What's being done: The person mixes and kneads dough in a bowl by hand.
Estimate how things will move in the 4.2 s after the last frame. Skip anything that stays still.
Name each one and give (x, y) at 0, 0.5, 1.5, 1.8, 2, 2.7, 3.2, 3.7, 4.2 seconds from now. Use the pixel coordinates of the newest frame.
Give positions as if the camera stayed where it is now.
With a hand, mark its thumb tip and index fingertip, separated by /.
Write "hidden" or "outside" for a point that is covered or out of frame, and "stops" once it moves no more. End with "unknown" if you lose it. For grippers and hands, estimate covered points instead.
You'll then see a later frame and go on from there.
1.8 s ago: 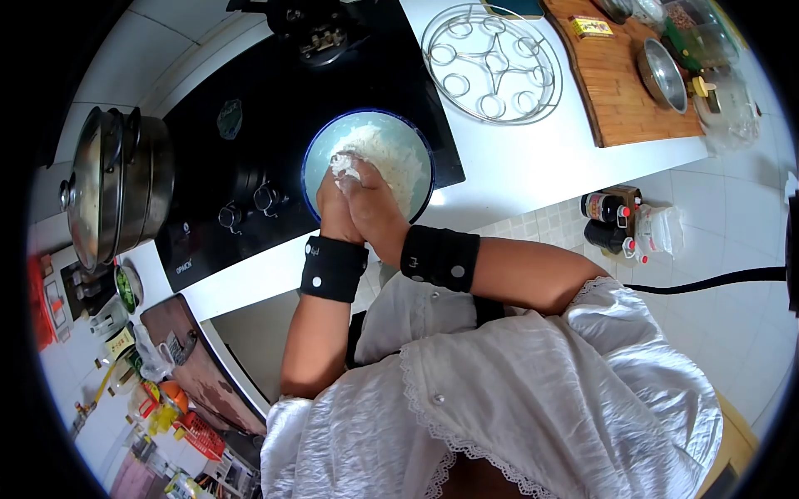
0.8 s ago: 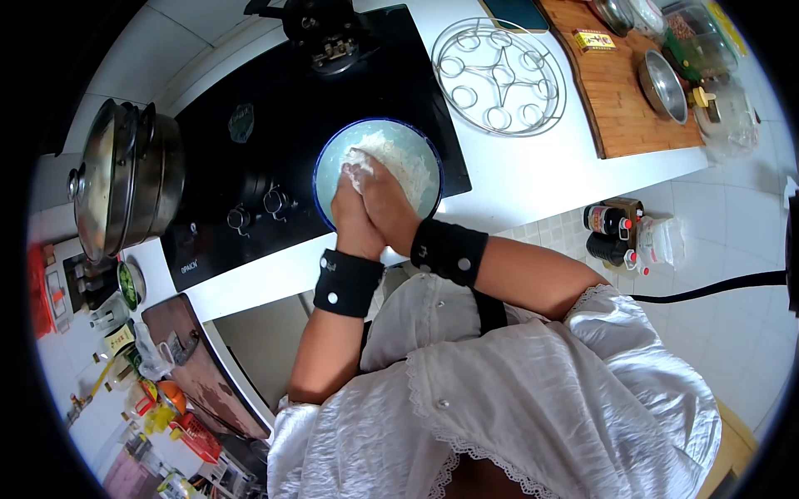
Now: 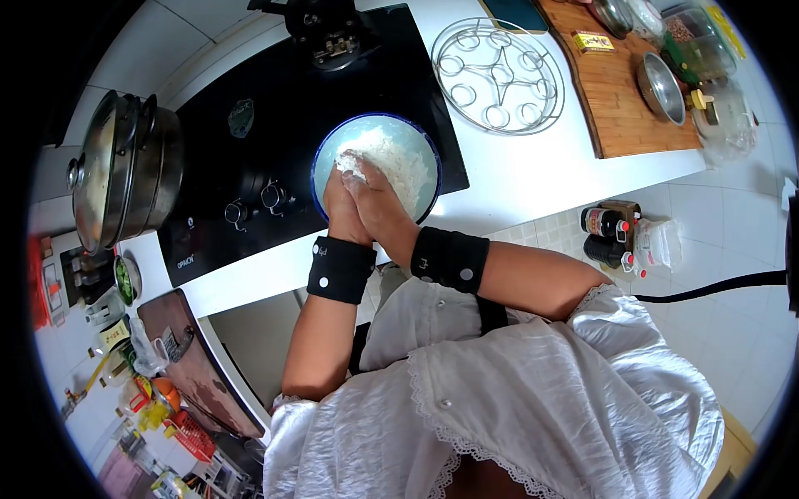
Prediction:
left hand: (338, 160)/(362, 156) (345, 155)/(369, 153) (355, 170)/(376, 162) (345, 165)/(368, 160) (354, 163)/(376, 157) (354, 166)/(375, 156) (348, 167)/(373, 156) stops

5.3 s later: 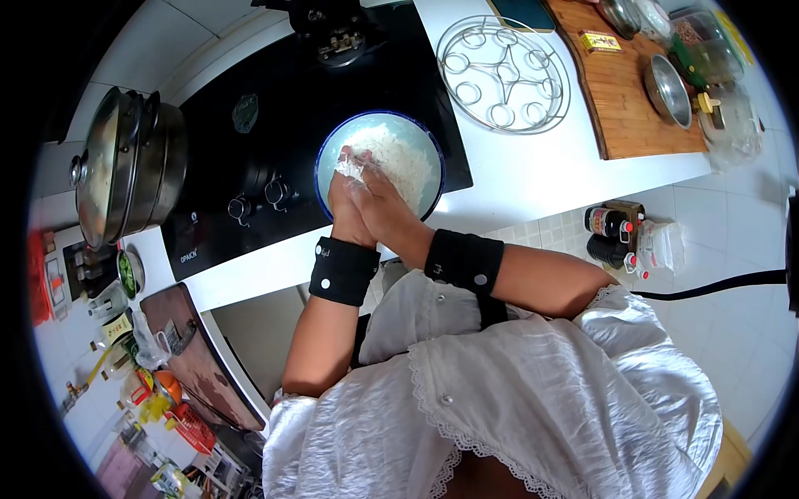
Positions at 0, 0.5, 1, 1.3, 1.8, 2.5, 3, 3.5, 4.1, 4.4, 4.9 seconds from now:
left hand: (350, 156)/(374, 150) (343, 158)/(358, 147) (347, 161)/(372, 150) (351, 163)/(372, 154) (340, 154)/(362, 148) (355, 160)/(379, 151) (351, 153)/(375, 144) (350, 158)/(377, 147) (336, 157)/(364, 144) (332, 159)/(355, 146) (382, 187)/(350, 162)
right hand: (354, 181)/(349, 160) (354, 185)/(350, 165) (357, 167)/(348, 152) (358, 165)/(351, 151) (352, 199)/(351, 172) (362, 146)/(358, 140) (355, 153)/(348, 142) (357, 146)/(348, 135) (348, 186)/(342, 164) (361, 165)/(358, 157) (390, 184)/(382, 138)

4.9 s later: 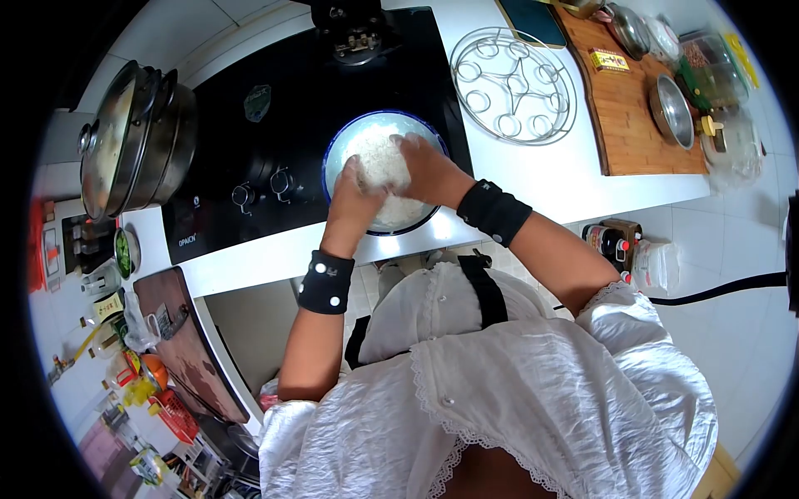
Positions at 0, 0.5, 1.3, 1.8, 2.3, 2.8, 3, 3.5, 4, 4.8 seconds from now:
left hand: (389, 185)/(359, 158) (388, 186)/(372, 149) (381, 169)/(368, 150) (366, 136)/(372, 138) (365, 159)/(366, 157) (366, 152)/(372, 147) (360, 153)/(376, 149) (357, 151)/(380, 145) (360, 155)/(379, 151) (357, 160)/(380, 158)
right hand: (396, 182)/(392, 137) (402, 179)/(395, 144) (405, 150)/(406, 125) (398, 124)/(382, 141) (397, 145)/(397, 154) (384, 162)/(385, 143) (373, 154)/(370, 149) (376, 141)/(383, 130) (376, 159)/(371, 147) (372, 166)/(366, 152)

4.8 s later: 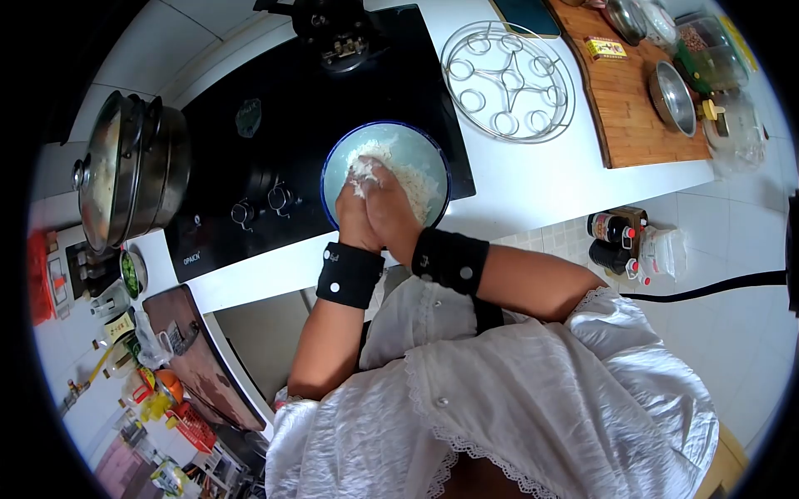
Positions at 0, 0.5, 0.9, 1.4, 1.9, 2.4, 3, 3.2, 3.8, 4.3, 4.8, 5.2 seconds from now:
right hand: (366, 180)/(359, 165) (367, 178)/(363, 165) (367, 180)/(362, 165) (364, 182)/(362, 167) (363, 180)/(360, 165) (362, 176)/(355, 162) (367, 165)/(364, 154) (360, 182)/(357, 163) (370, 170)/(364, 158) (365, 181)/(357, 176) (368, 179)/(363, 161) (381, 169)/(373, 157)

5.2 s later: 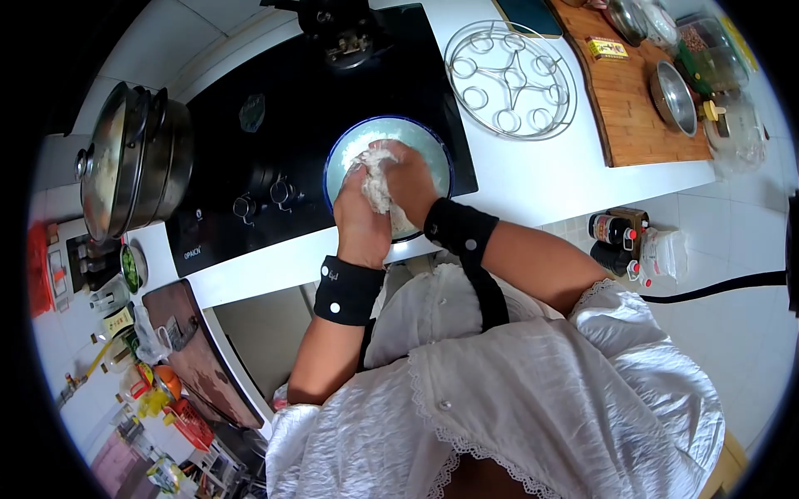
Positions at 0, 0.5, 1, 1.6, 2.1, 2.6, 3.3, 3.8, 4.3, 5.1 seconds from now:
crumbly white flour dough: (377, 176) (390, 178) (384, 162) (394, 181) (391, 183) (378, 167) (377, 165) (382, 170) (381, 170) (384, 159)
left hand: (356, 168)/(373, 156) (391, 189)/(375, 170) (403, 202)/(381, 167) (376, 194)/(354, 163) (364, 157)/(379, 154) (361, 162)/(380, 156) (363, 169)/(386, 162) (362, 165)/(382, 162) (358, 168)/(382, 166) (368, 169)/(392, 167)
right hand: (384, 161)/(376, 150) (393, 160)/(386, 142) (407, 184)/(393, 157) (411, 167)/(408, 141) (388, 150)/(380, 146) (374, 175)/(381, 157) (376, 171)/(380, 155) (378, 177)/(374, 162) (378, 182)/(371, 169) (383, 161)/(376, 150)

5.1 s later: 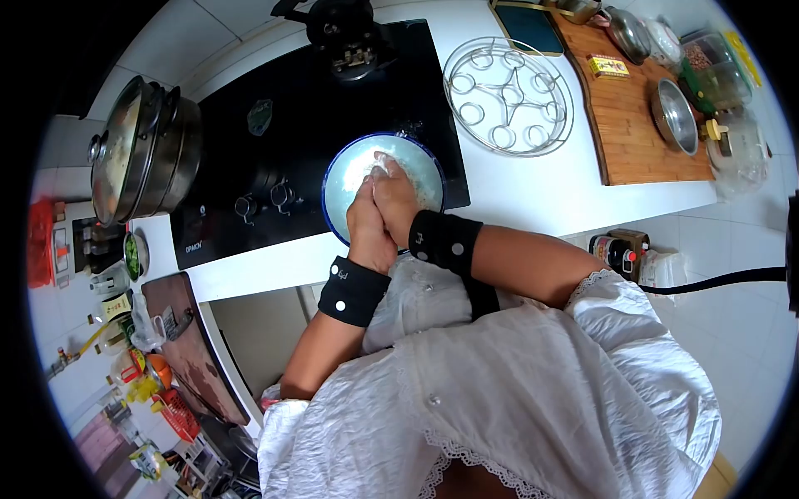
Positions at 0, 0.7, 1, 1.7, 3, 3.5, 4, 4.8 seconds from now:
crumbly white flour dough: (377, 168) (380, 177) (374, 175) (380, 193) (377, 184) (382, 190) (386, 193) (390, 193)
left hand: (360, 177)/(384, 176) (355, 173)/(383, 173) (359, 178)/(385, 176) (364, 183)/(368, 171) (379, 205)/(360, 177) (373, 208)/(356, 171) (388, 190)/(371, 165) (367, 186)/(357, 179)
right hand: (375, 170)/(371, 159) (370, 188)/(365, 176) (372, 167)/(367, 157) (378, 162)/(381, 156) (394, 194)/(390, 162) (394, 180)/(386, 159) (386, 162)/(382, 158) (398, 181)/(396, 157)

